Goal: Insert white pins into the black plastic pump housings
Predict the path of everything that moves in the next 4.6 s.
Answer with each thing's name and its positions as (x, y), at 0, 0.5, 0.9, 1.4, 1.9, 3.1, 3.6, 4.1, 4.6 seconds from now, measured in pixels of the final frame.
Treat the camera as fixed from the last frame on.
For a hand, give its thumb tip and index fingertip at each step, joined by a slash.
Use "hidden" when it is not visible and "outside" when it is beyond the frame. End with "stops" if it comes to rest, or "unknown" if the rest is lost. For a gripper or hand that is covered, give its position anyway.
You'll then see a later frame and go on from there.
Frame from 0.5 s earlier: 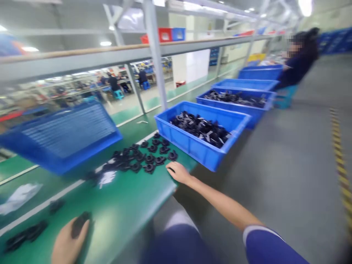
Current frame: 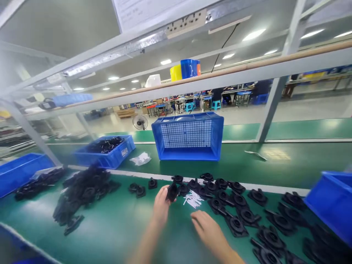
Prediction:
black plastic pump housing: (172, 192) (186, 185) (192, 195) (167, 197) (167, 198) (181, 211) (184, 213) (186, 216) (188, 218)
left hand: (167, 189)/(171, 188) (182, 184)/(184, 181) (192, 201)/(191, 190) (162, 193)/(166, 193) (163, 193)/(166, 195) (178, 205)/(182, 207) (180, 207)/(185, 210) (182, 209)/(188, 212) (183, 211)/(188, 213)
right hand: (195, 222)/(191, 221) (150, 262)/(146, 231) (153, 259)/(154, 229) (187, 204)/(185, 204) (181, 201)/(182, 204) (192, 216)/(192, 218) (193, 215)/(194, 218) (194, 214)/(195, 218) (193, 217)/(194, 221)

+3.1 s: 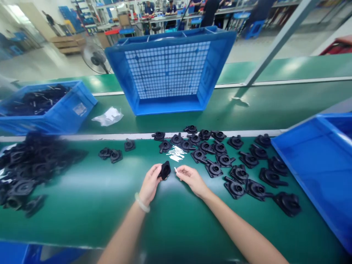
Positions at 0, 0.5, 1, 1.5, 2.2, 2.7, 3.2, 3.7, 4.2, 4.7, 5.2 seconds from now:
black plastic pump housing: (164, 171) (168, 172) (170, 175) (172, 176) (171, 176) (174, 181) stops
left hand: (161, 167)/(165, 166) (163, 168)/(169, 168) (166, 170)/(171, 170) (167, 171)/(172, 171) (172, 177)/(170, 169) (178, 187)/(179, 171) (175, 180)/(172, 170) (174, 178)/(172, 170) (173, 177)/(172, 169) stops

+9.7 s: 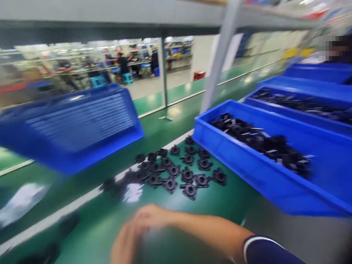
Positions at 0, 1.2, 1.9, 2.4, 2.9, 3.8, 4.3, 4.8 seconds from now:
black plastic pump housing: hidden (115, 194) (115, 196) (100, 217) (108, 223) (109, 225) (109, 224) (112, 226)
white pin: hidden hidden hidden hidden hidden (132, 212) (122, 219) (131, 210)
left hand: (138, 224)/(139, 223) (133, 226)/(137, 227) (117, 197)/(115, 191) (101, 217)/(101, 214) (109, 223)/(108, 219) (107, 222)/(110, 221) (104, 224)/(108, 222) (107, 224)/(114, 219)
right hand: (134, 229)/(134, 233) (136, 208)/(132, 203) (137, 199)/(136, 197) (138, 197)/(136, 197) (138, 199)/(136, 199) (137, 204)/(136, 208) (133, 221)/(125, 218) (136, 205)/(129, 202)

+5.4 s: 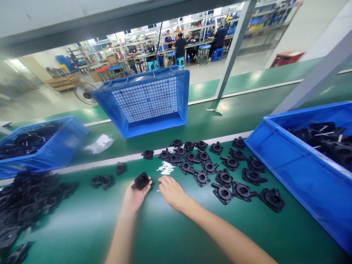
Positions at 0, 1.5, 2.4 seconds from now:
black plastic pump housing: (141, 181) (157, 186) (159, 186)
white pin: (159, 191) (162, 185) (164, 185)
left hand: (139, 180)/(145, 176) (155, 184)/(158, 181) (157, 184)/(160, 181)

